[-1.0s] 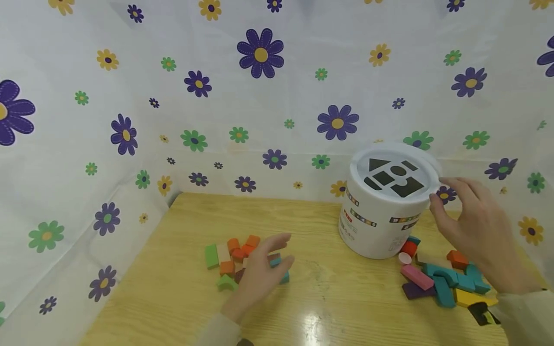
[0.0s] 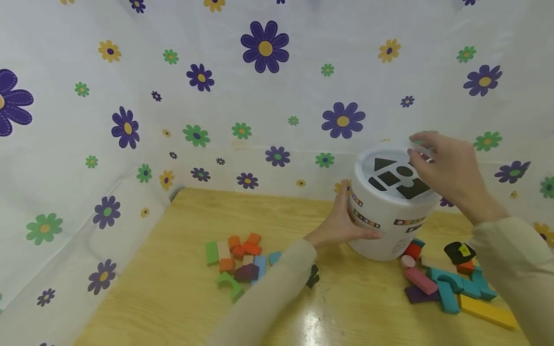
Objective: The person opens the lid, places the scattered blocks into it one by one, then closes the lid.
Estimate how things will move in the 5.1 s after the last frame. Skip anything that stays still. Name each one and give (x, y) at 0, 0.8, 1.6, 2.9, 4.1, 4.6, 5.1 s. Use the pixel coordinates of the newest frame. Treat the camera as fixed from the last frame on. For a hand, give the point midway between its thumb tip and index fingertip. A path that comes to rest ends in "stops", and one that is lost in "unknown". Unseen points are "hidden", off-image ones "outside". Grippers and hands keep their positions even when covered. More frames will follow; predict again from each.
white toy bucket: (389, 210) (384, 214) (357, 250) (355, 259) (356, 261) (351, 263) (352, 263)
white shape-sorter lid: (398, 176) (393, 178) (365, 213) (361, 228) (361, 230) (356, 232) (356, 233)
left hand: (349, 202) (352, 204) (318, 236) (314, 245) (297, 222) (293, 220) (293, 216)
right hand: (394, 147) (381, 149) (356, 174) (351, 194) (401, 229) (394, 228) (389, 221)

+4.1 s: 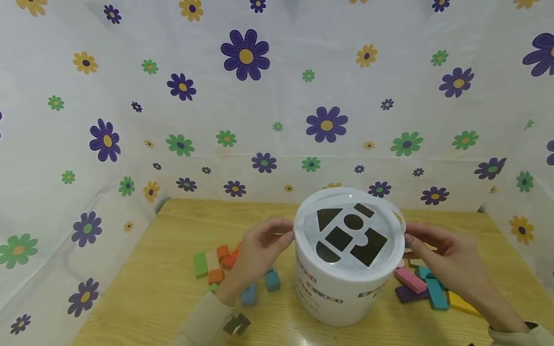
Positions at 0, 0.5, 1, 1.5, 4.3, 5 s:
white shape-sorter lid: (349, 233) (344, 235) (344, 235) (344, 235) (497, 202) (470, 228)
left hand: (285, 227) (281, 227) (280, 222) (282, 221) (301, 242) (301, 242)
right hand: (387, 229) (380, 229) (375, 223) (373, 222) (492, 184) (452, 241)

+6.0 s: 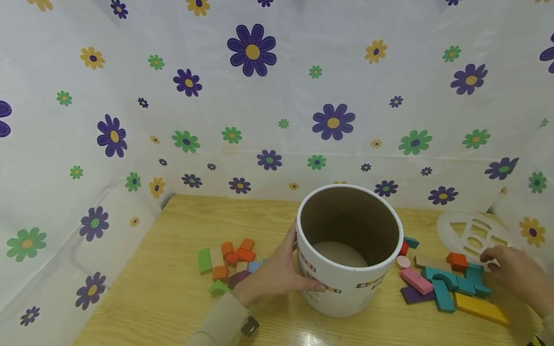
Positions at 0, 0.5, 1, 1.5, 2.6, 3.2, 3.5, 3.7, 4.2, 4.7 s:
white toy bucket: (347, 257) (347, 257) (347, 257) (347, 257) (348, 255) (355, 248) (357, 245) stops
red block: (404, 248) (404, 248) (405, 249) (409, 252) (379, 202) hidden hidden hidden hidden hidden
pink rectangular block: (417, 281) (417, 281) (417, 281) (417, 281) (417, 281) (417, 281) (417, 281) (417, 281) (407, 275) (426, 244)
left hand: (305, 241) (305, 242) (304, 242) (304, 242) (308, 242) (316, 235) (318, 234) stops
right hand: (463, 258) (404, 241) (381, 246) (386, 253) (369, 208) (396, 198) (411, 224) (396, 263) (390, 273) (403, 234)

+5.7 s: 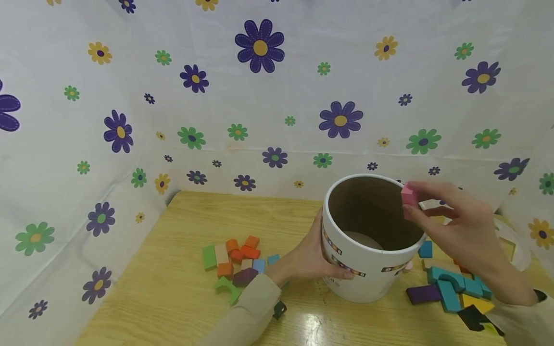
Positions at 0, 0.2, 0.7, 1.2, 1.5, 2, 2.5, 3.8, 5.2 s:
pink rectangular block: (409, 198) (407, 198) (373, 239) hidden hidden hidden hidden hidden hidden
pale pink cylinder block: (409, 265) (409, 265) (409, 265) (409, 265) (409, 265) hidden hidden (437, 195) hidden
right hand: (392, 200) (390, 201) (396, 198) (424, 219) (394, 252) (385, 256) (391, 269) (420, 195) (447, 205)

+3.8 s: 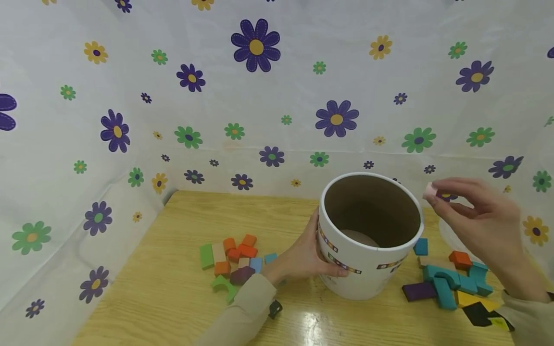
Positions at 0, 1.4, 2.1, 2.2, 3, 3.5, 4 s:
orange block: (461, 259) (461, 259) (461, 259) (459, 259) (461, 262) (458, 215) (427, 194)
right hand: (414, 193) (441, 203) (441, 250) (439, 251) (438, 258) (439, 216) (413, 199)

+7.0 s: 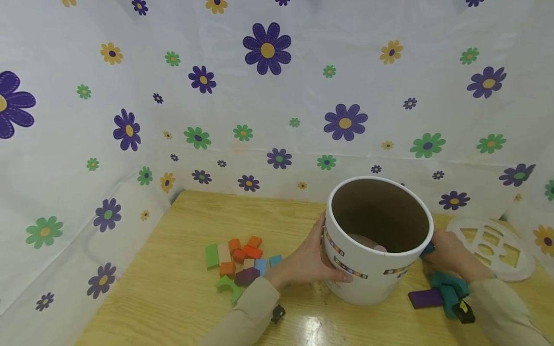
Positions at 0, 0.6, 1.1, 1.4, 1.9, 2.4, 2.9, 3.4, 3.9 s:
teal triangular block: hidden (443, 254) (462, 212) (452, 201) (412, 199) (402, 200) hidden hidden hidden

